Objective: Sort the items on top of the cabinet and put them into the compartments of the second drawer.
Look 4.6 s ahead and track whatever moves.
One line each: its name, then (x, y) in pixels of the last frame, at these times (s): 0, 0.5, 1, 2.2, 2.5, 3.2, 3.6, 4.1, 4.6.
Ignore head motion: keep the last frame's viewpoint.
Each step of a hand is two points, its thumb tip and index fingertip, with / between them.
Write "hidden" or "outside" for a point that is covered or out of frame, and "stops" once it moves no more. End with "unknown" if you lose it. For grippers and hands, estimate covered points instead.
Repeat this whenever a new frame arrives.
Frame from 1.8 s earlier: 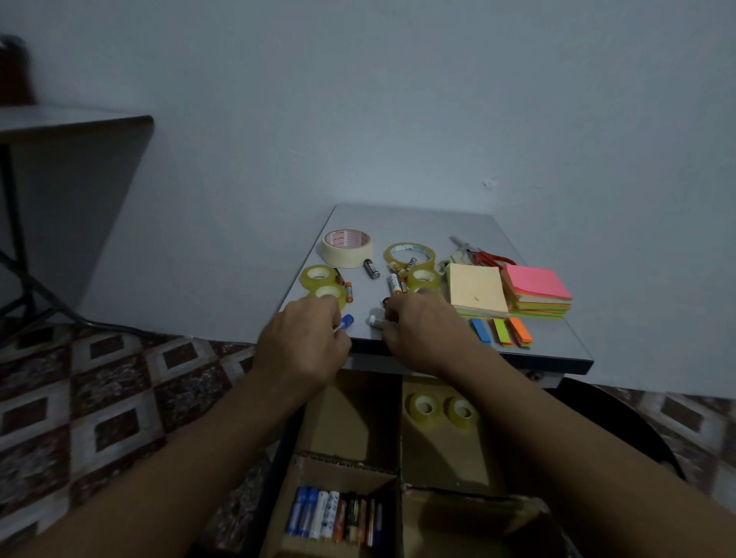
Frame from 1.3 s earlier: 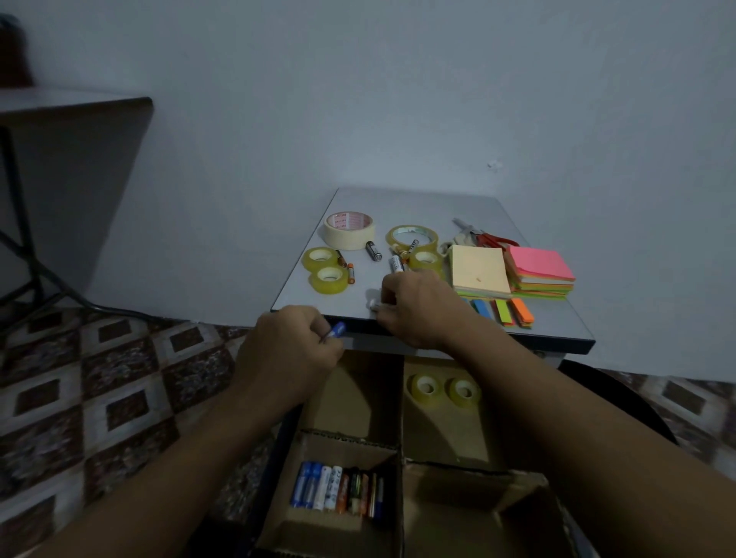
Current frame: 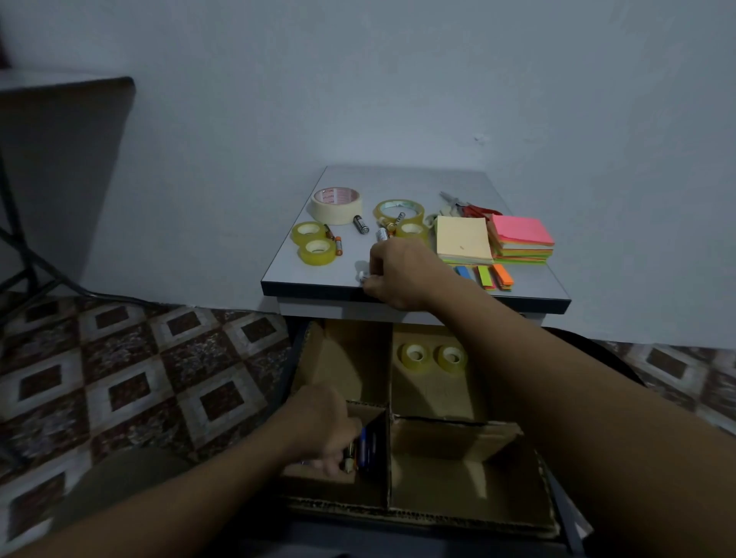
white battery: (363, 276) (357, 307) (307, 441) hidden hidden hidden hidden hidden hidden
left hand: (358, 421)/(345, 443) (308, 348)/(307, 369) (273, 344)/(280, 358) (272, 351)/(277, 369) (273, 352)/(276, 369) (271, 350)/(275, 369) (273, 351)/(277, 372) (278, 321)/(263, 347) (340, 248)/(341, 223)
right hand: (360, 276)/(374, 271) (351, 315)/(357, 307) (300, 440)/(313, 447) (330, 454)/(316, 438) (304, 467)/(311, 439) (320, 447)/(320, 435) (336, 444)/(334, 431) (314, 419)/(324, 416) (387, 236)/(392, 234)

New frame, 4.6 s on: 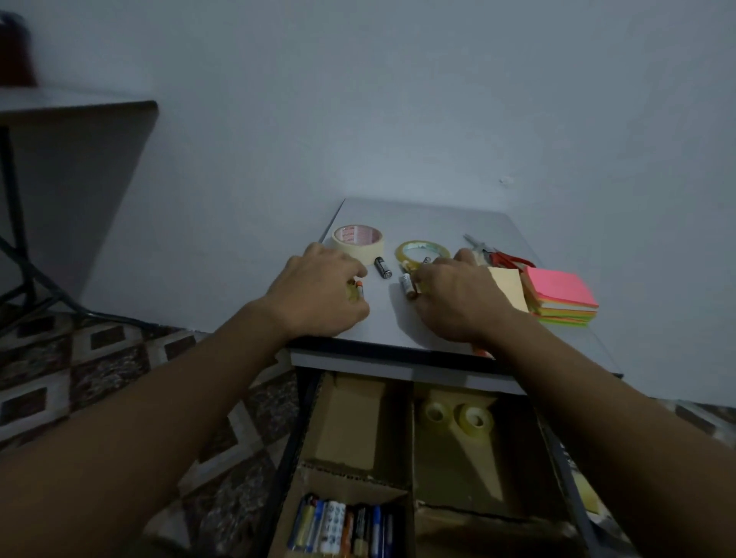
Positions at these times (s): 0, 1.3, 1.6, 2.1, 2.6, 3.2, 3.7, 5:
orange and black batteries: (360, 288) (360, 289) (361, 290) (363, 289) hidden hidden (369, 327) (373, 328)
white labelled battery: (407, 285) (399, 289) (398, 287) (399, 287) (397, 290) (394, 310) (397, 316) (409, 323)
left hand: (364, 298)/(365, 269) (377, 291)/(364, 280) (375, 292)/(365, 280) (376, 289)/(372, 284) (384, 291)/(390, 292) (371, 326)/(361, 331) (376, 320)/(363, 315) (361, 331)/(368, 326)
right hand: (416, 288)/(420, 283) (402, 296)/(405, 292) (401, 294)/(405, 291) (402, 290)/(408, 291) (394, 287)/(407, 290) (398, 304)/(414, 315) (396, 315)/(409, 313) (410, 328)/(417, 309)

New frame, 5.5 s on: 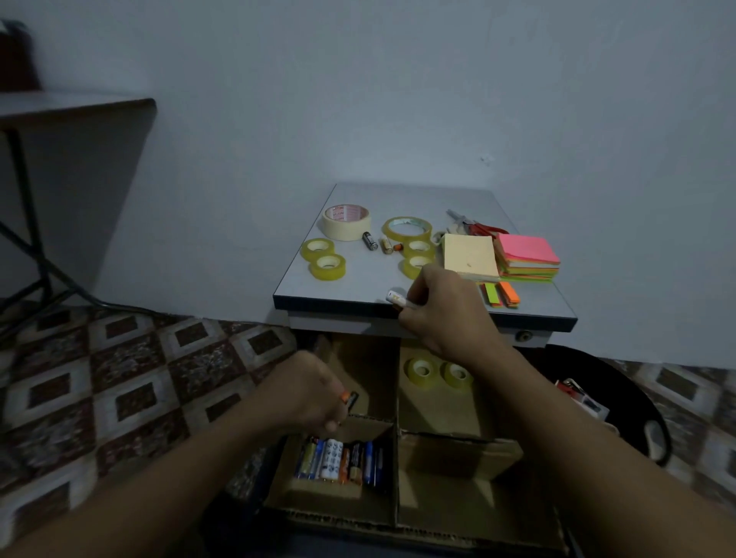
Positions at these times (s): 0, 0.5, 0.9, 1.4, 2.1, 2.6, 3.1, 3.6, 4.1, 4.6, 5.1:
orange and black batteries: (348, 399) (354, 473) (355, 473) hidden hidden hidden hidden hidden hidden hidden hidden
white labelled battery: (397, 299) (396, 323) (388, 343) (333, 418) (320, 454) (311, 478) (315, 470) (318, 461) (322, 453) stops
left hand: (338, 412)/(342, 407) (343, 449)/(339, 460) (358, 441)/(343, 445) (275, 362)/(268, 392) (278, 373)/(274, 400) (281, 375)/(274, 404) (278, 379)/(266, 405) (279, 375)/(269, 404) (296, 303)/(285, 326) (363, 239)/(375, 229) (385, 247)/(381, 251)
right hand: (400, 308)/(408, 297) (395, 332)/(407, 321) (389, 355)/(397, 340) (344, 436)/(332, 437) (327, 457)/(317, 442) (324, 468)/(323, 457) (315, 465)/(311, 431) (305, 467)/(313, 438) (335, 350)/(341, 357) (412, 236)/(404, 231) (390, 247)/(395, 251)

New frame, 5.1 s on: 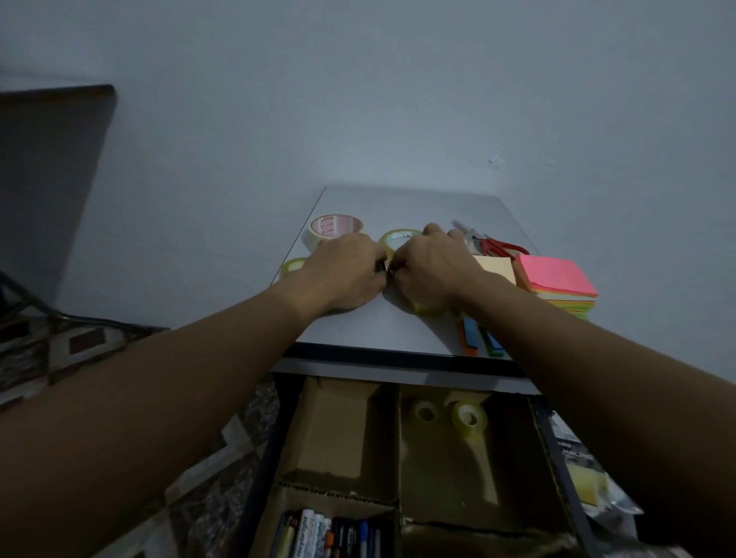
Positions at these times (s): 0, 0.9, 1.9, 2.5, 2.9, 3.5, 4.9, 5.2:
black and silver battery: (379, 266) (374, 296) (340, 326) (348, 319) (346, 326) (325, 401) outside (370, 554)
gold and red batteries: (391, 272) hidden (376, 292) (379, 314) (384, 326) (394, 337) (378, 354) (377, 357)
left hand: (384, 271)/(379, 274) (379, 291)/(372, 300) (326, 336)/(322, 338) (327, 325)/(338, 322) (317, 343)/(325, 342) (322, 436)/(327, 408) outside outside/(378, 544)
right hand: (390, 270)/(395, 273) (398, 280)/(393, 284) (377, 281)/(386, 284) (384, 309)/(394, 311) (390, 325)/(397, 327) (398, 340)/(402, 339) (377, 358)/(377, 346) (376, 363)/(377, 349)

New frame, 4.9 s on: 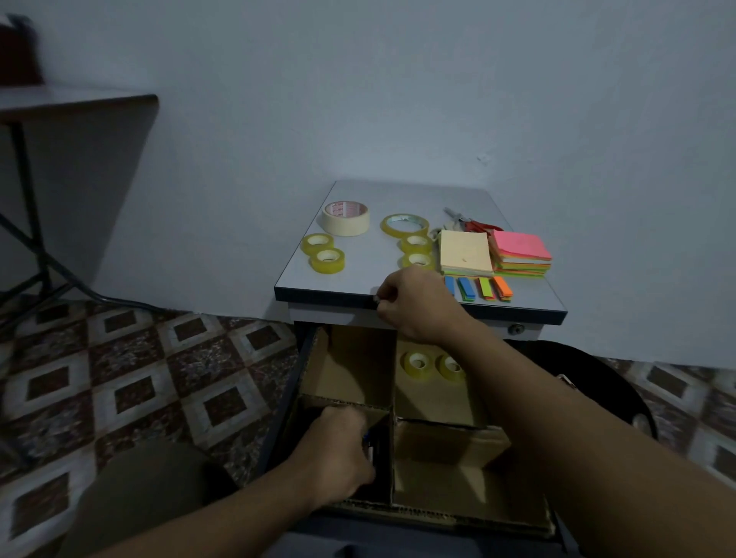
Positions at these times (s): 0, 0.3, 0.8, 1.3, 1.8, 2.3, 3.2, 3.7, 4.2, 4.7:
small yellow tape roll: (327, 260) (327, 260) (327, 260) (327, 260) (327, 260) (327, 260) (327, 260) (327, 260) (329, 258) (323, 233)
small yellow tape roll: (416, 262) (416, 262) (416, 262) (416, 262) (416, 262) (416, 262) (416, 262) (416, 261) (415, 260) (412, 239)
left hand: (370, 464)/(364, 461) (368, 460)/(377, 442) (308, 351)/(289, 368) (289, 351)/(280, 374) (288, 351)/(283, 374) (287, 350)/(281, 375) (288, 343)/(276, 367) (326, 278)/(319, 279) (350, 261)/(311, 257) (340, 237)/(311, 239)
right hand: (376, 299)/(377, 293) (375, 301)/(377, 294) (362, 381)/(350, 386) (346, 441)/(338, 434) (332, 443)/(320, 420) (318, 447)/(318, 433) (305, 405)/(318, 414) (381, 281)/(388, 291) (403, 262)/(426, 255) (404, 246)/(421, 233)

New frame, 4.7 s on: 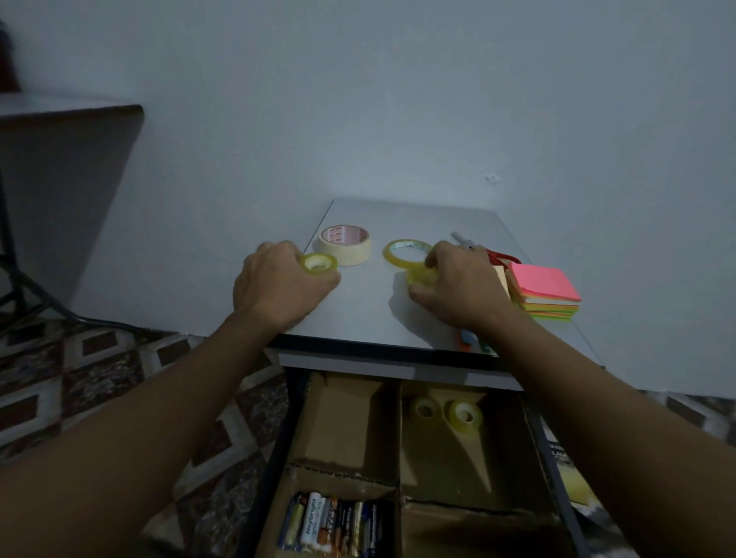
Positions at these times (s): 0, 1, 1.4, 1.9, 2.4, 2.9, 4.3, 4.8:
small yellow tape roll: (319, 263) (328, 272) (336, 283) (335, 283) (335, 281) (334, 282) (328, 276) (372, 337)
small yellow tape roll: (317, 278) (329, 282) (338, 296) (338, 297) (336, 295) (335, 296) (329, 289) (373, 355)
small yellow tape roll: (421, 275) (410, 271) (397, 285) (398, 286) (395, 284) (394, 284) (399, 274) (438, 324)
small yellow tape roll: hidden hidden (396, 297) (397, 300) (394, 298) (393, 298) (397, 287) (432, 343)
left hand: (338, 272)/(305, 273) (347, 286)/(327, 270) (354, 300)/(327, 262) (348, 299)/(329, 260) (350, 299)/(325, 262) (353, 300)/(323, 265) (346, 295)/(325, 266) (392, 363)/(363, 312)
right hand: (411, 283)/(430, 267) (398, 281)/(416, 263) (385, 298)/(396, 267) (386, 295)/(404, 264) (385, 297)/(406, 267) (383, 297)/(401, 273) (389, 285)/(408, 260) (423, 346)/(445, 295)

